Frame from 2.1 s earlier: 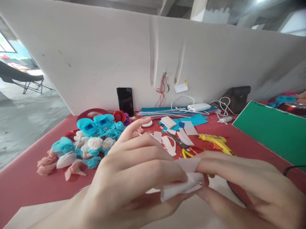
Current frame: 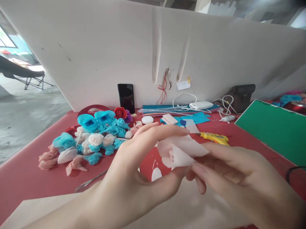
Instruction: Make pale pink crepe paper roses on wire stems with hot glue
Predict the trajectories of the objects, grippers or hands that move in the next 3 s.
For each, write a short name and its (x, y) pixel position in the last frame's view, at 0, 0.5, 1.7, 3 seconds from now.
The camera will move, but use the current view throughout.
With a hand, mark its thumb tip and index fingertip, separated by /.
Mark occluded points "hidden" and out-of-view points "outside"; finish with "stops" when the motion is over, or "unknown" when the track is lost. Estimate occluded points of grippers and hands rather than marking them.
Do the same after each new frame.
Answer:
pale pink crepe paper rose on wire stem: (181, 153) (181, 147) (172, 136) (172, 141)
left hand: (175, 165)/(190, 136) (180, 163)/(182, 130) (173, 144)/(174, 147) (182, 155)/(186, 171)
right hand: (190, 165)/(176, 159) (187, 167)/(178, 171) (174, 149)/(171, 157) (180, 148)/(174, 166)

